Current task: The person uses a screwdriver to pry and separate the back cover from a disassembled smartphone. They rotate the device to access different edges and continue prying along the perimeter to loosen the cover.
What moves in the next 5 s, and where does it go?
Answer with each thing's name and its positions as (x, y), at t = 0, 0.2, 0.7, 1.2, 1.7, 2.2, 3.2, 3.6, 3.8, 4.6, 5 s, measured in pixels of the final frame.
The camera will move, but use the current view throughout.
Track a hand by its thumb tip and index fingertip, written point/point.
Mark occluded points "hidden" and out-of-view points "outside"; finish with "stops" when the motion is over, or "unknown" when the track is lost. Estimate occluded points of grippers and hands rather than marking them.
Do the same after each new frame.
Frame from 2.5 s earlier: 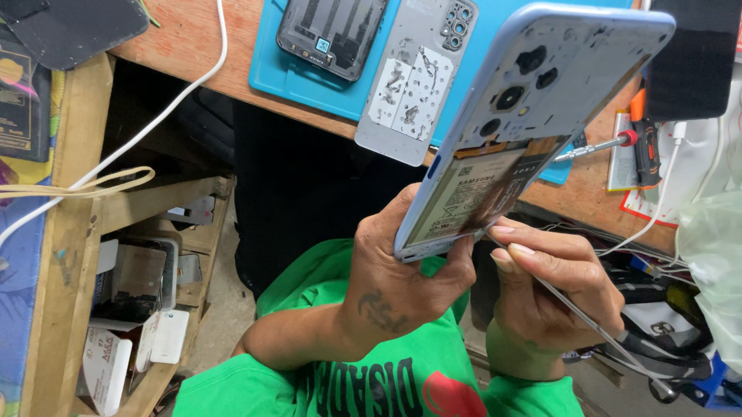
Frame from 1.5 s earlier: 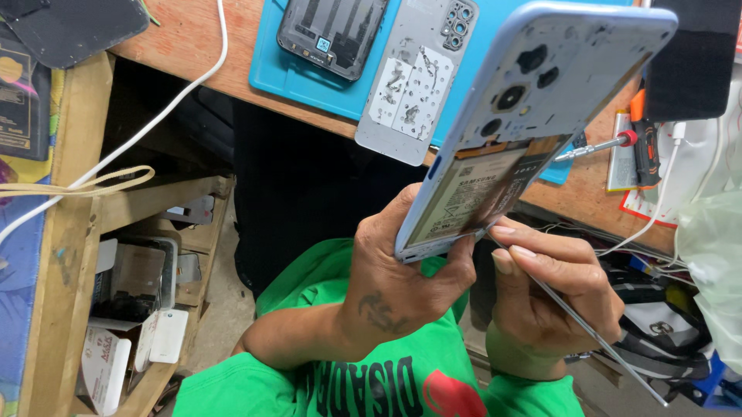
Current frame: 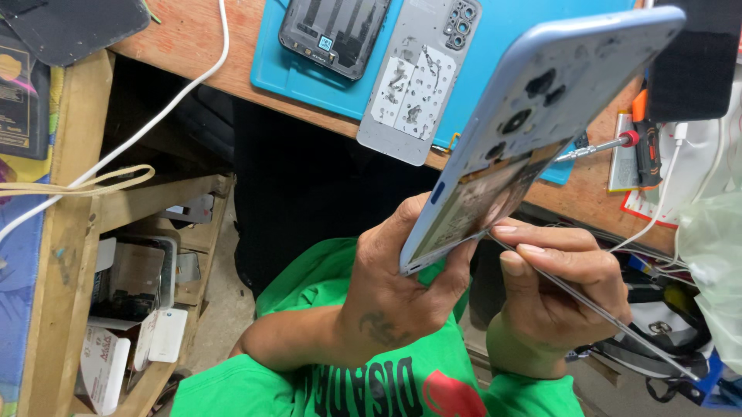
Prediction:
light blue smartphone with exposed battery: (519, 153) (530, 160) (544, 159) (546, 165) (542, 137) (557, 165) (533, 135) (516, 132) (523, 134) (509, 142) (511, 143)
flat metal pry tool: (591, 305) (596, 302) (608, 301) (626, 284) (613, 253) (610, 257) (584, 271) (598, 257) (596, 300) (577, 289) (575, 292)
left hand: (474, 245)/(468, 210) (474, 245)/(471, 213) (476, 257)/(476, 217) (478, 270)/(479, 209) (411, 229)/(467, 175) (424, 243)/(486, 180) (423, 243)/(466, 185) (459, 254)/(472, 187) (465, 250)/(480, 196) (462, 234)/(468, 197) (463, 235)/(470, 197)
right hand: (504, 249)/(530, 253) (507, 248)/(533, 253) (519, 255)/(547, 253) (520, 245)/(546, 250) (512, 231)/(529, 236) (507, 233)/(524, 237) (504, 248)/(527, 243) (502, 237)/(527, 234) (492, 241)/(521, 241) stops

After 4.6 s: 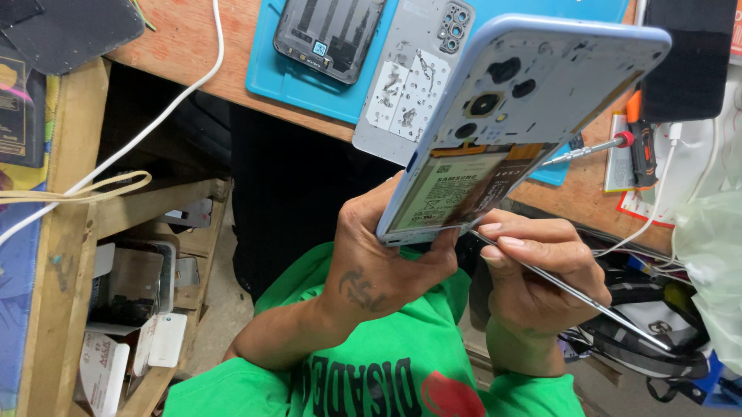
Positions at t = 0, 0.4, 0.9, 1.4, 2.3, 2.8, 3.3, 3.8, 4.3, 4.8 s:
light blue smartphone with exposed battery: (502, 145) (504, 146) (502, 141) (499, 135) (485, 126) (477, 125) (481, 129) (481, 125) (483, 120) (502, 139)
flat metal pry tool: (570, 290) (569, 293) (563, 291) (562, 288) (540, 300) (547, 293) (549, 295) (556, 288) (570, 287) (586, 285)
right hand: (485, 243)/(511, 239) (484, 241)/(510, 240) (485, 240)/(510, 241) (488, 246)/(512, 243) (474, 234)/(496, 238) (482, 236)/(509, 237) (483, 236)/(509, 238) (489, 243)/(513, 239) (495, 243)/(519, 248) (491, 241)/(514, 250)

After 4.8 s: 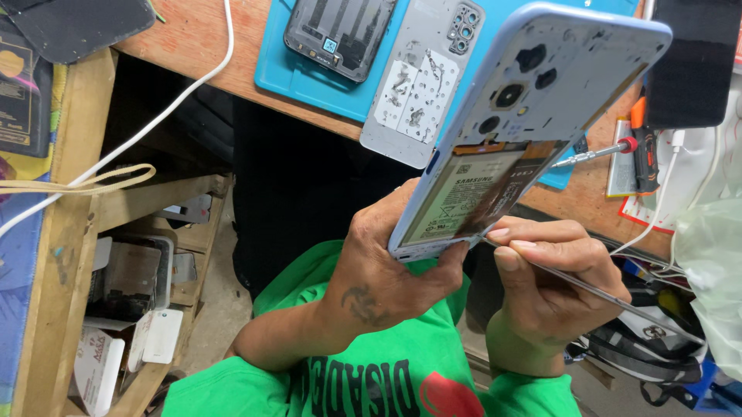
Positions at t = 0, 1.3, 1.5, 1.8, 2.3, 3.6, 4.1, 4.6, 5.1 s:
light blue smartphone with exposed battery: (512, 141) (499, 107) (493, 93) (480, 71) (475, 74) (612, 108) (616, 116) (616, 116) (641, 131)
flat metal pry tool: (594, 290) (617, 245) (630, 178) (636, 140) (617, 124) (631, 69) stops
left hand: (464, 253)/(472, 214) (447, 193)/(468, 176) (455, 179)/(469, 155) (454, 156)/(462, 123) (416, 130)/(446, 157) (486, 189)/(508, 148) (491, 209)/(510, 189) (496, 219)/(520, 182) (527, 216)/(557, 176)
right hand: (498, 243)/(521, 253) (531, 215)/(548, 220) (566, 166)/(592, 164) (582, 179)/(608, 147) (604, 164)/(629, 135) (602, 152)/(594, 99) (610, 146)/(608, 94) (593, 162)/(602, 95) (586, 185)/(608, 98)

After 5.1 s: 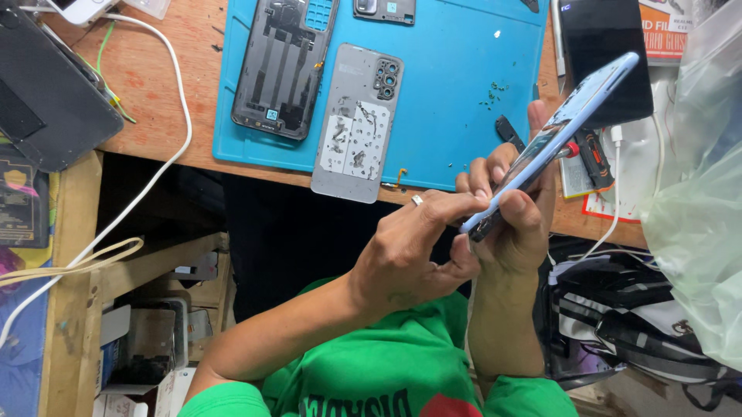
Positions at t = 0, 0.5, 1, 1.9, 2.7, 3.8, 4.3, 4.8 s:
light blue smartphone with exposed battery: (547, 145) (560, 145) (547, 137) (537, 143) (525, 157) (517, 170) (515, 169) (504, 171)
left hand: (468, 235)/(476, 198) (471, 222)/(466, 194) (468, 219)/(468, 195) (468, 234)/(492, 205) (463, 246)/(484, 225) (455, 247)/(489, 224) (469, 267)/(479, 220) (466, 249)/(466, 213)
right hand: (515, 198)/(531, 115) (545, 188)/(532, 119) (559, 173)/(509, 121) (564, 190)/(502, 114) (601, 179)/(516, 129) (593, 208)/(512, 130) (541, 240)/(507, 127) (526, 235)/(495, 124)

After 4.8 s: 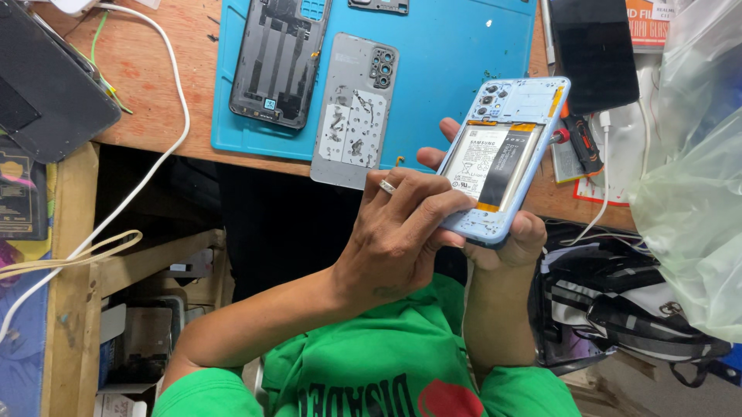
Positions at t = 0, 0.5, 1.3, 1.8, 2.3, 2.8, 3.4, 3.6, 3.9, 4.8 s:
light blue smartphone with exposed battery: (501, 158) (491, 157) (493, 162) (480, 171) (486, 172) (456, 147) (428, 132) (430, 125) (438, 132) (444, 146)
flat metal pry tool: (527, 83) (527, 83) (527, 83) (527, 83) (527, 83) (527, 83) (530, 123) (529, 111) (578, 113) (579, 239)
left hand: (465, 233)/(465, 199) (467, 227)/(465, 182) (433, 239)/(410, 157) (418, 233)/(434, 179) (426, 247)/(434, 169) (399, 231)/(401, 144) (389, 197)/(386, 120) (389, 196)/(387, 116) (400, 197)/(401, 115) (408, 201)/(412, 130)
right hand: (524, 219)/(490, 113) (523, 209)/(487, 120) (512, 227)/(471, 119) (496, 233)/(440, 130) (496, 245)/(443, 126) (546, 173)/(557, 128) (529, 162)/(549, 139) (537, 143)/(555, 132) (594, 144)/(604, 121) (513, 223)/(552, 217)

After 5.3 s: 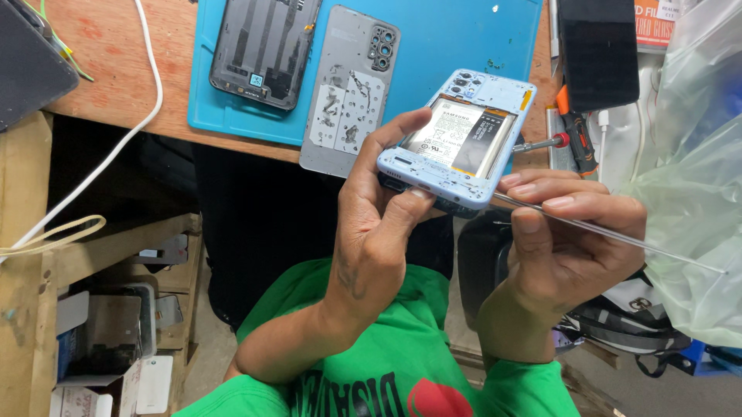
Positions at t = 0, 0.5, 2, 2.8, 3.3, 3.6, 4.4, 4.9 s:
flat metal pry tool: (609, 234) (620, 212) (613, 203) (607, 203) (605, 213) (600, 219) (605, 209) (606, 208)
right hand: (525, 210)/(556, 213) (542, 200)/(571, 196) (536, 194)/(562, 192) (529, 197)/(555, 193) (513, 198)/(543, 197) (509, 196)/(541, 200) (530, 199)/(555, 194) (529, 197)/(556, 193)

